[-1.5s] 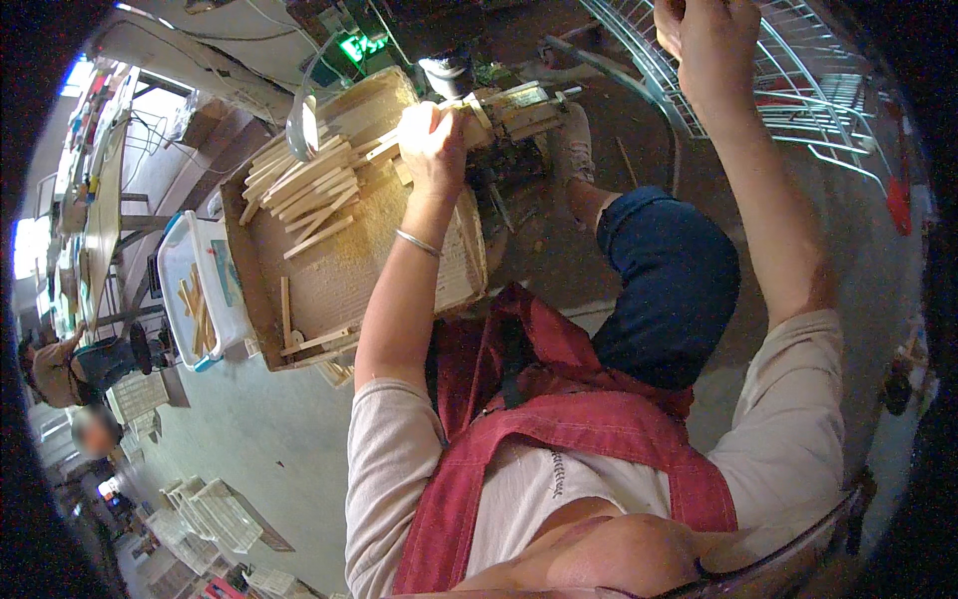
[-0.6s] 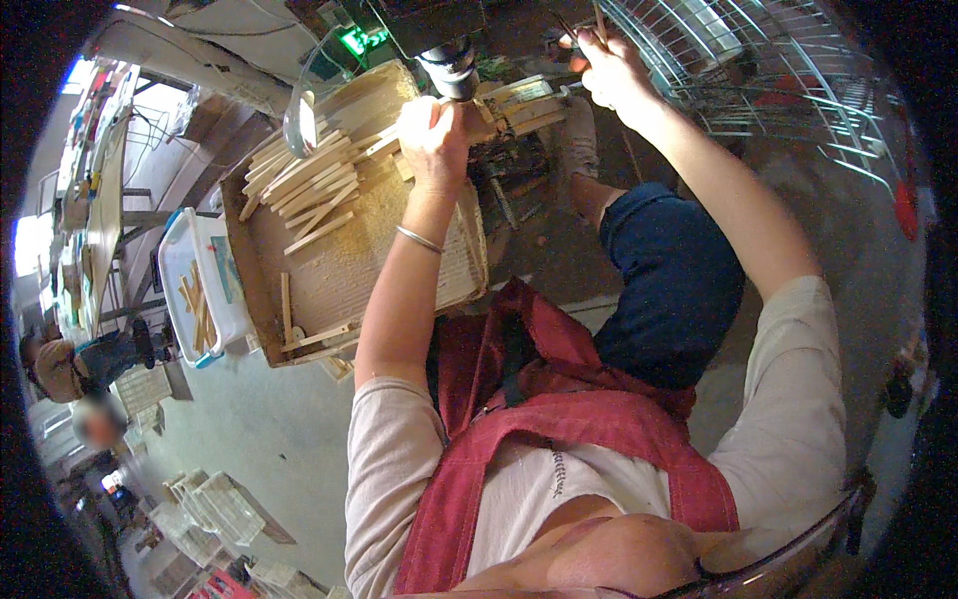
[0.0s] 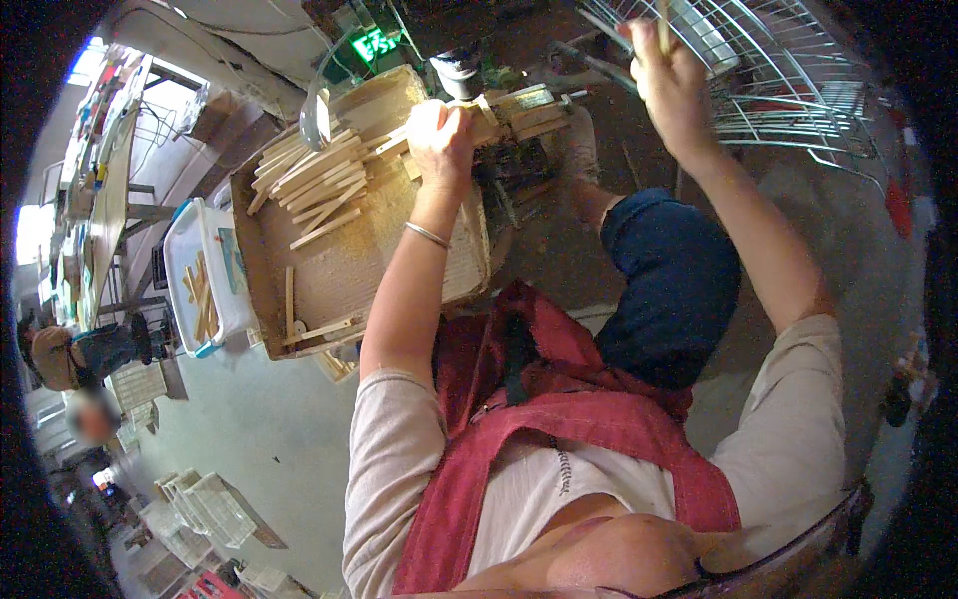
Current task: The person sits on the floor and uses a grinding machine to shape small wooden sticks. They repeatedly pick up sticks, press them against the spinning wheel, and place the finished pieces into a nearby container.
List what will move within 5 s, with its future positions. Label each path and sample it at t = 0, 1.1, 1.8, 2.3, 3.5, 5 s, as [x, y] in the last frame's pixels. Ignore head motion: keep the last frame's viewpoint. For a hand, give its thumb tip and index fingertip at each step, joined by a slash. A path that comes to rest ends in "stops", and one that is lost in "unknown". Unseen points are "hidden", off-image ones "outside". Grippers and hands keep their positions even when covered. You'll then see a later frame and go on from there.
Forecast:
long thin wooden stick: [663, 25] [681, 14] [597, 13] [691, 20] [687, 14] [465, 181]
bunch of short wooden sticks: [398, 138] [434, 146] [384, 169] [201, 304] hidden hidden
left hand: [463, 118]/[457, 125] [433, 167]/[418, 151] [382, 211]/[366, 209] [199, 295]/[184, 301] [332, 226]/[323, 201] [386, 294]/[389, 295]
right hand: [624, 20]/[611, 32] [624, 23]/[612, 30] [628, 18]/[601, 27] [670, 13]/[627, 22] [664, 16]/[627, 27] [499, 206]/[479, 173]

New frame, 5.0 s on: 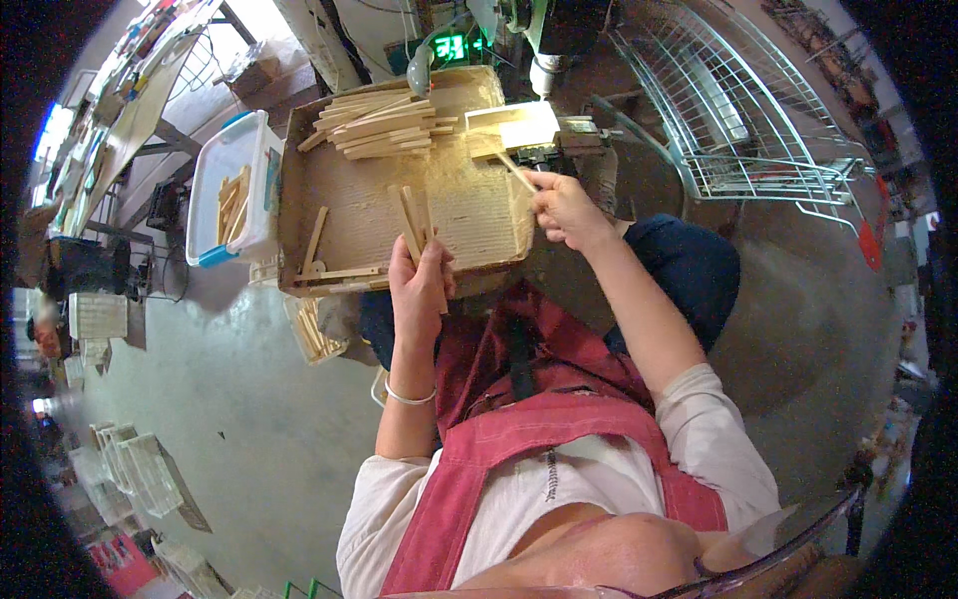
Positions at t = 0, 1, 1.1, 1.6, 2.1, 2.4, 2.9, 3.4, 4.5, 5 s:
long thin wooden stick: [518, 172] [530, 169] [541, 170] [552, 178] [560, 182] [561, 182] [551, 179] [540, 186] [536, 196] [548, 194]
bunch of short wooden sticks: [415, 232] [517, 265] [526, 268] [542, 277] [547, 281] [540, 283] [541, 287] stops
left hand: [434, 239]/[435, 243] [515, 258]/[532, 254] [521, 264]/[541, 262] [545, 275]/[562, 275] [546, 283]/[569, 291] [536, 281]/[568, 294] [539, 284]/[571, 298] [551, 288]/[577, 303] [533, 290]/[556, 296] [549, 288]/[570, 292]
right hand: [543, 199]/[529, 169] [529, 212]/[537, 231] [537, 216]/[545, 233] [547, 223]/[555, 240] [551, 223]/[558, 238] [554, 223]/[560, 238] [550, 229]/[556, 244] [543, 238]/[548, 253] [543, 229]/[549, 252] [547, 232]/[555, 249]

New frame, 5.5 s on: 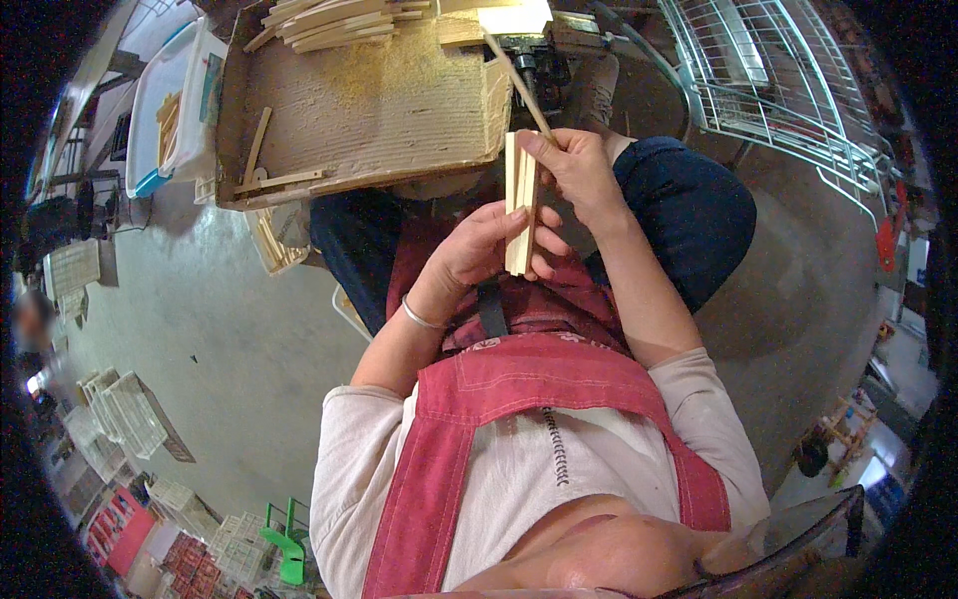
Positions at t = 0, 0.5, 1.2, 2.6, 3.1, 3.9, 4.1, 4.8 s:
long thin wooden stick: [522, 90] [537, 76] [534, 86] [534, 47] [532, 59] stops
bunch of short wooden sticks: [519, 202] [516, 167] [478, 147] [471, 18] [471, 7] [475, 3] [453, 10] [459, 3]
left hand: [522, 205]/[552, 217] [523, 193]/[529, 193] [478, 185]/[484, 181] [456, 42]/[445, 37] [465, 27]/[443, 10] [465, 10]/outside [412, 36]/[401, 25] [505, 12]/[501, 1]
right hand: [517, 139]/[525, 158] [514, 131]/[515, 138] [535, 105]/[530, 103] [553, 87]/[540, 63] [540, 87]/[533, 66] stops

